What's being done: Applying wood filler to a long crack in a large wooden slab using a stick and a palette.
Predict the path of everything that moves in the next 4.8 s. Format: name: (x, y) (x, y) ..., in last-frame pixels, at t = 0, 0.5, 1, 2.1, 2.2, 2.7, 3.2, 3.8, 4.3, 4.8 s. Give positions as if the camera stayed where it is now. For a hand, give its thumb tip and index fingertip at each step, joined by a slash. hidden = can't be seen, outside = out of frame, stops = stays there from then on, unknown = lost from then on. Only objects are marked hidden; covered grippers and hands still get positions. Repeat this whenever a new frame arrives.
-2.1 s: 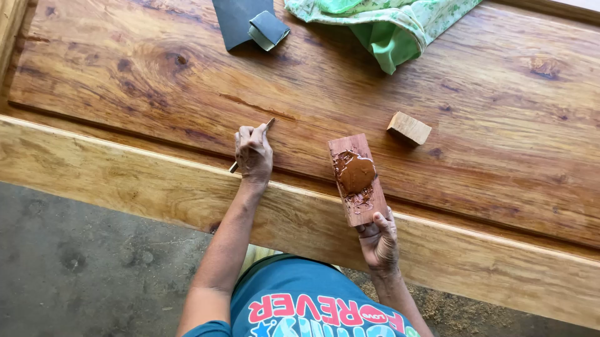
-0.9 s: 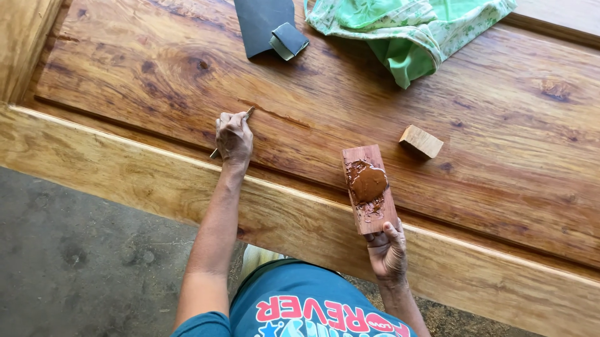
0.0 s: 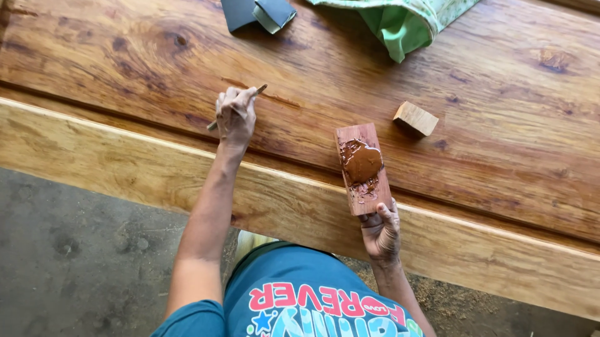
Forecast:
thin wooden applicator stick: (237, 107) (238, 110) (246, 113) (258, 120) (242, 118) (234, 143) (279, 216) (257, 230) (295, 219) (294, 199)
reddish wooden palette with filler: (364, 168) (364, 168) (362, 170) (365, 168) (364, 168) (372, 169) (368, 207) (342, 198) (351, 178) (352, 168)
left hand: (252, 98)/(255, 90) (254, 97)/(256, 95) (261, 99)/(263, 99) (272, 110)/(274, 105) (254, 106)/(255, 99) (247, 137)/(248, 128) (291, 217)/(298, 207) (269, 229)/(277, 221) (306, 209)/(312, 201) (305, 191)/(311, 183)
right hand: (381, 205)/(385, 197) (382, 207)/(385, 199) (379, 207)/(383, 199) (381, 205)/(385, 196) (381, 205)/(386, 197) (386, 206)/(390, 198) (380, 248)/(388, 230) (350, 240)/(359, 221) (374, 213)/(376, 191) (379, 200)/(379, 182)

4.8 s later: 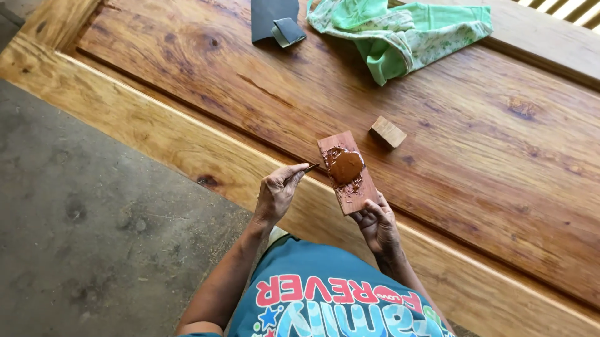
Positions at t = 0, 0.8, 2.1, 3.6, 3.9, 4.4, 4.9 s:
thin wooden applicator stick: (295, 176) (291, 176) (264, 138) (261, 135) (264, 137) (272, 133) (275, 133)
reddish wooden palette with filler: (349, 172) (341, 170) (359, 198) (370, 208) stops
left hand: (305, 170)/(311, 165) (307, 171)/(311, 166) (274, 135)/(277, 128) (274, 125)/(276, 115) (273, 123)/(272, 123) (279, 126)/(276, 119) (280, 125)/(279, 120)
right hand: (369, 204)/(370, 189) (362, 202)/(363, 186) (378, 229)/(382, 209) (389, 245)/(385, 219) stops

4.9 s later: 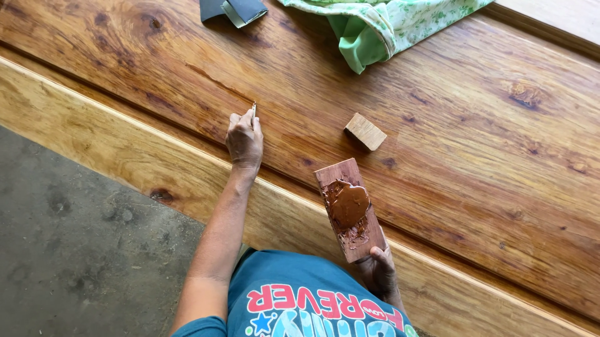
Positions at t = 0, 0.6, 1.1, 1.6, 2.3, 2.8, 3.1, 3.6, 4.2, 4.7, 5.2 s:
thin wooden applicator stick: (249, 127) (250, 128) (252, 129) (253, 130) (255, 129) (270, 134) (278, 141) (269, 162) (275, 117) (271, 117) (265, 115)
reddish wooden palette with filler: (351, 210) (350, 209) (350, 209) (349, 210) (348, 207) (339, 196) (329, 191) (324, 205) (336, 228) stops
left hand: (254, 118)/(252, 112) (257, 119)/(254, 112) (258, 119)/(256, 117) (257, 121)/(257, 109) (262, 122)/(262, 113) (293, 146)/(297, 146) (298, 159)/(301, 159) (283, 177)/(289, 174) (291, 129)/(297, 127) (285, 127)/(289, 127) (277, 123)/(281, 123)
right hand: (370, 252)/(368, 220) (371, 251)/(366, 221) (370, 251)/(366, 221) (369, 252)/(366, 220) (368, 249)/(364, 217) (352, 237)/(359, 215) (339, 235)/(349, 217) (330, 246)/(340, 230) (336, 269)/(348, 255) stops

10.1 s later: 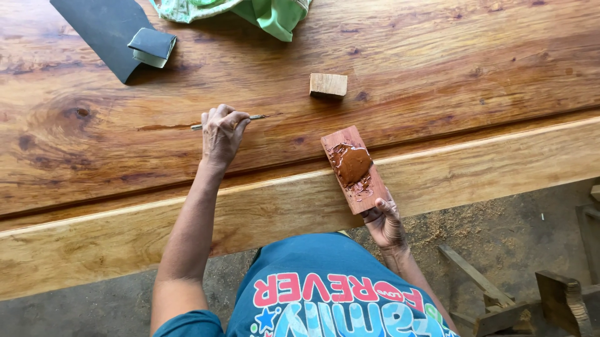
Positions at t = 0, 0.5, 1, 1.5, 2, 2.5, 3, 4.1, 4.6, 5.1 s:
thin wooden applicator stick: (229, 122) (223, 127) (216, 132) (213, 136) (211, 138) (220, 141) (272, 152) (273, 162) (277, 173) (198, 128)
reddish wooden palette with filler: (355, 169) (355, 170) (355, 170) (353, 170) (354, 170) (348, 165) (337, 158) (330, 160) (330, 160) (347, 160)
left hand: (251, 120)/(247, 118) (243, 123)/(240, 121) (237, 125)/(233, 124) (230, 127)/(227, 127) (229, 128)/(226, 127) (239, 132)/(237, 130) (292, 153)/(292, 153) (290, 159)/(288, 157) (285, 169)/(288, 172) (216, 123)/(214, 118)
right hand: (377, 200)/(377, 181) (377, 201)/(377, 182) (376, 201)/(377, 181) (376, 200)/(376, 181) (377, 201)/(376, 182) (372, 196)/(373, 179) (365, 188)/(364, 169) (359, 188)/(357, 171) (359, 186)/(357, 169) (372, 187)/(371, 169)

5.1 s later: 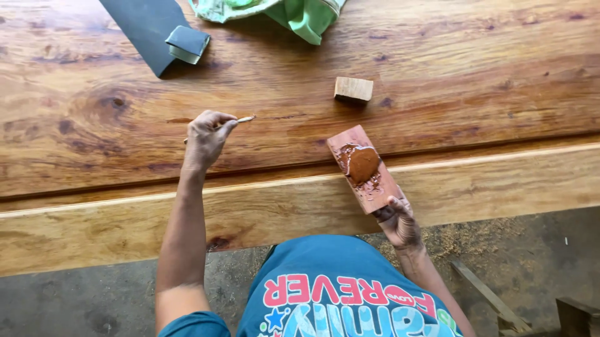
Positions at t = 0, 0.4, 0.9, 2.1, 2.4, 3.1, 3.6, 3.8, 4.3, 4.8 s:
thin wooden applicator stick: (220, 128) (226, 123) (222, 123) (230, 122) (228, 123) (232, 130) (231, 136) (236, 149) (261, 151) (277, 142)
reddish wooden palette with filler: (365, 168) (370, 168) (371, 169) (371, 168) (371, 168) (370, 168) (368, 169) (368, 168) (375, 162) (377, 162)
left hand: (238, 125)/(236, 119) (245, 121)/(243, 119) (241, 122)/(239, 119) (250, 120)/(248, 117) (248, 121)/(246, 118) (251, 124)/(249, 122) (238, 126)/(241, 122) (240, 143)/(246, 129) (267, 148)/(269, 132) (289, 133)/(292, 125)
right hand: (389, 198)/(389, 180) (394, 198)/(393, 179) (395, 200)/(394, 181) (395, 199)/(394, 181) (394, 200)/(392, 181) (393, 199)/(391, 180) (391, 200)/(390, 180) (391, 199)/(390, 180) (402, 191)/(400, 171) (409, 185)/(403, 164)

